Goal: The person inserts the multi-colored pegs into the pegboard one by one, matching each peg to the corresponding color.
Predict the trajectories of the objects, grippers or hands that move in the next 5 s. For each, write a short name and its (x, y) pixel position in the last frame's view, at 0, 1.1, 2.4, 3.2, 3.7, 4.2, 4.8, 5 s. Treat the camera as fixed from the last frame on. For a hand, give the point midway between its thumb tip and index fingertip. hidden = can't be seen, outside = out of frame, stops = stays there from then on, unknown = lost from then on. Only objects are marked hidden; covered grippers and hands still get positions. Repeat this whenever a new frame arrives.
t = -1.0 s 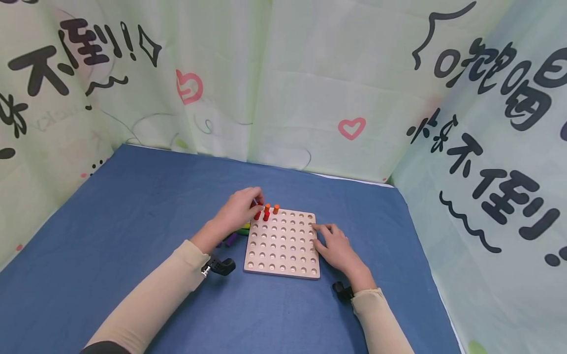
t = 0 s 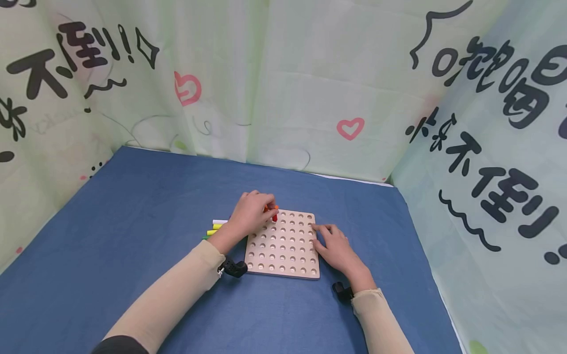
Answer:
left hand: (284, 211) (282, 216) (256, 214) (258, 217) (259, 216) (265, 217) stops

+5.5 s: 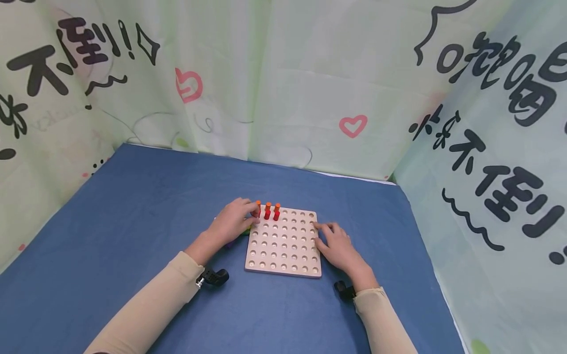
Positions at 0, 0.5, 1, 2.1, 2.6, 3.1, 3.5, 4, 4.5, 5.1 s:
white peg: (247, 221) (247, 221) (247, 221) (246, 222) (250, 211) (261, 211) (265, 216) (266, 220) stops
left hand: (267, 220) (265, 215) (256, 215) (256, 219) (263, 211) (271, 209) (275, 212) (276, 217) stops

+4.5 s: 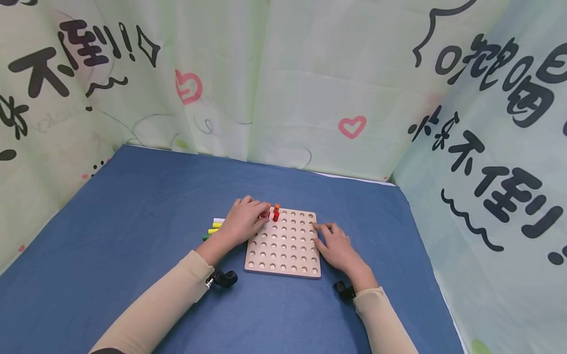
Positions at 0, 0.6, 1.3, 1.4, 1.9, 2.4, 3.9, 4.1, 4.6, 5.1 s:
white peg: (220, 220) (220, 220) (220, 220) (220, 220) (220, 220) (221, 222) (265, 212) (270, 214) (271, 215) (274, 222)
left hand: (275, 219) (274, 221) (243, 208) (237, 208) (233, 218) (233, 221) (277, 213) (282, 214) (286, 216) (286, 220)

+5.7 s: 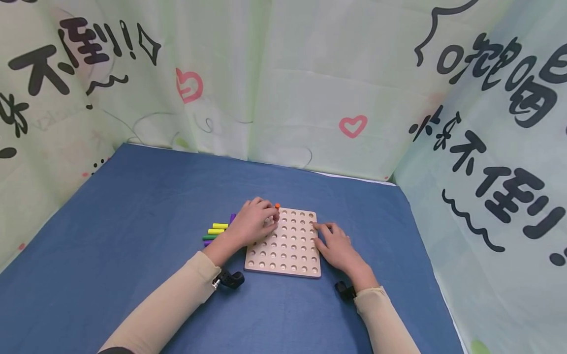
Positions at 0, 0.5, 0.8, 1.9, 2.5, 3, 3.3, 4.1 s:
purple peg: (233, 218) hidden hidden (239, 218) (249, 222) (255, 230) stops
left hand: (286, 222) (263, 203) (253, 212) (252, 220) (263, 223) stops

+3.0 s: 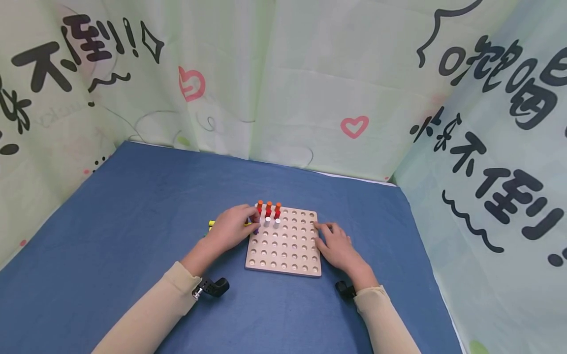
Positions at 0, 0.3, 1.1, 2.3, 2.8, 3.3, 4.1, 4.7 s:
purple peg: hidden hidden hidden hidden (251, 233) (263, 222) (266, 228) (266, 230)
left hand: (267, 225) (268, 225) (265, 224) (249, 239) (262, 236) (275, 223) (278, 228) (276, 230)

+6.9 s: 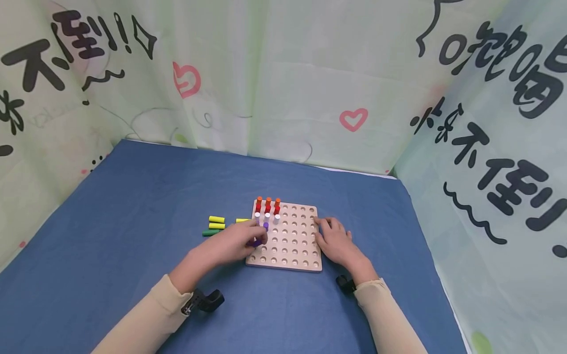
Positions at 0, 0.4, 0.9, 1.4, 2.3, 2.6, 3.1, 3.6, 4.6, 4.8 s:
purple peg: (257, 243) (273, 225) stops
left hand: (269, 245) (284, 228) (284, 226) (285, 224) (285, 228) (283, 226) (264, 214) (239, 217) (231, 219) (237, 218)

